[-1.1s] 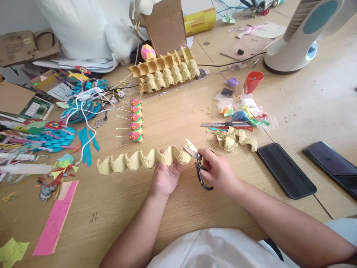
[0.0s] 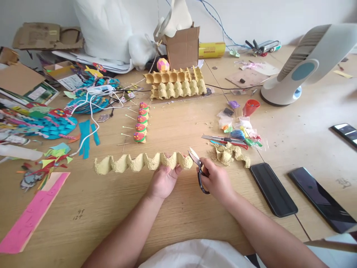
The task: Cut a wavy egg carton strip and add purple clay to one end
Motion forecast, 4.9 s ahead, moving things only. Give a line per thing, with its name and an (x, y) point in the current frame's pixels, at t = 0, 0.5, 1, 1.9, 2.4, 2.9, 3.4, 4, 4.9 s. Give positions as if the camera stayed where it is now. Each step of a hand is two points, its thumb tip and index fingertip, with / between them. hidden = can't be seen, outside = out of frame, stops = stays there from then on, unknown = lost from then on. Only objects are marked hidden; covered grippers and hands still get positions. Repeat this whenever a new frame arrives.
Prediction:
wavy yellow egg carton strip: (144, 162) (140, 161) (140, 161) (144, 165) (141, 165) (144, 161) (138, 156) (138, 156) (143, 155)
black-handled scissors: (200, 167) (201, 167) (203, 169) (202, 165) (202, 166) (209, 163) (198, 170) (199, 168) (199, 174)
left hand: (170, 165)/(170, 156) (171, 164)/(171, 156) (172, 166)/(174, 158) (173, 167)/(173, 158) (172, 166)/(172, 158) (169, 165)/(170, 157) (164, 164)/(166, 157) stops
right hand: (200, 172)/(197, 166) (195, 172)/(196, 166) (195, 171)/(196, 163) (195, 169)/(197, 163) (194, 168)/(197, 163) (198, 163)/(200, 163) (194, 173)/(194, 166) (191, 171)/(195, 167) (189, 179)/(192, 176)

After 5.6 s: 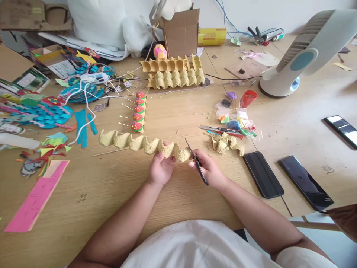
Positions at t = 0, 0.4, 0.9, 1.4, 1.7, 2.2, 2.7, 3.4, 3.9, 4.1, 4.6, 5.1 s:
wavy yellow egg carton strip: (145, 144) (147, 144) (151, 147) (150, 174) (155, 183) (155, 178) (152, 176) (153, 177) (151, 181) (151, 180) (142, 162) (155, 151)
black-handled scissors: (196, 160) (202, 153) (206, 152) (210, 150) (210, 150) (206, 149) (193, 157) (192, 155) (208, 147) (209, 148) (211, 147) (208, 147)
left hand: (162, 151)/(165, 145) (162, 150)/(167, 144) (167, 157)/(178, 146) (181, 152)/(182, 151) (170, 146)/(185, 149) (171, 148)/(174, 148) (165, 144)/(169, 142) (166, 146)/(170, 147) (173, 151)/(173, 155) (172, 151)/(174, 150) (182, 164)/(184, 145) (170, 147)/(179, 141)
right hand: (186, 164)/(191, 161) (193, 154)/(195, 152) (194, 154)/(198, 152) (201, 147)/(201, 149) (200, 146)/(201, 149) (195, 148)/(200, 148) (191, 164)/(192, 153) (189, 163)/(188, 153) (200, 149)/(204, 143) (200, 149)/(205, 143) (202, 148)/(206, 142) (198, 149)/(201, 144)

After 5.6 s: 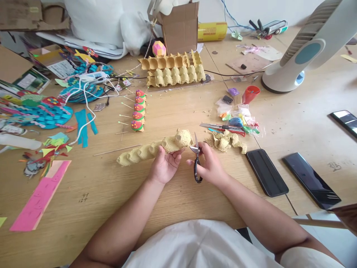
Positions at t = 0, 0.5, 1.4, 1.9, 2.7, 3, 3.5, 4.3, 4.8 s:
left hand: (160, 140)/(174, 139) (165, 141)/(178, 140) stops
right hand: (188, 160)/(194, 151) (190, 158)/(195, 148) (190, 156)/(197, 148) (189, 157)/(196, 150) (189, 154)/(195, 153) (191, 153)/(196, 153) (190, 159)/(195, 149) stops

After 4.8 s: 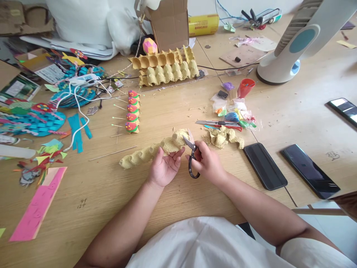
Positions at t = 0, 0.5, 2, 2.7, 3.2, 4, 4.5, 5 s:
left hand: (162, 143)/(172, 142) (159, 143)/(169, 138) (156, 143)/(167, 137) (156, 143)/(168, 137) (156, 143)/(167, 139) (156, 145)/(164, 138) stops
right hand: (188, 157)/(190, 149) (190, 157)/(190, 149) (185, 164)/(189, 153) (188, 159)/(190, 153) (189, 156)/(190, 154) (184, 163)/(187, 152) (185, 162)/(186, 147) (186, 159)/(185, 147)

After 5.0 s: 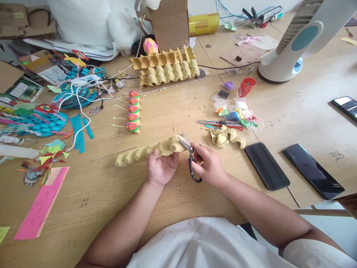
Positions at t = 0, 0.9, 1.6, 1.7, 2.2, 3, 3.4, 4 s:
black-handled scissors: (192, 154) (198, 150) (192, 156) (192, 156) (192, 155) (192, 154) (196, 150) (192, 154)
right hand: (186, 159)/(186, 147) (189, 152)/(189, 145) (184, 162)/(186, 148) (184, 162)/(186, 149) (184, 160)/(187, 149) (185, 157)/(187, 150) (187, 152)/(190, 149) (185, 158)/(187, 149)

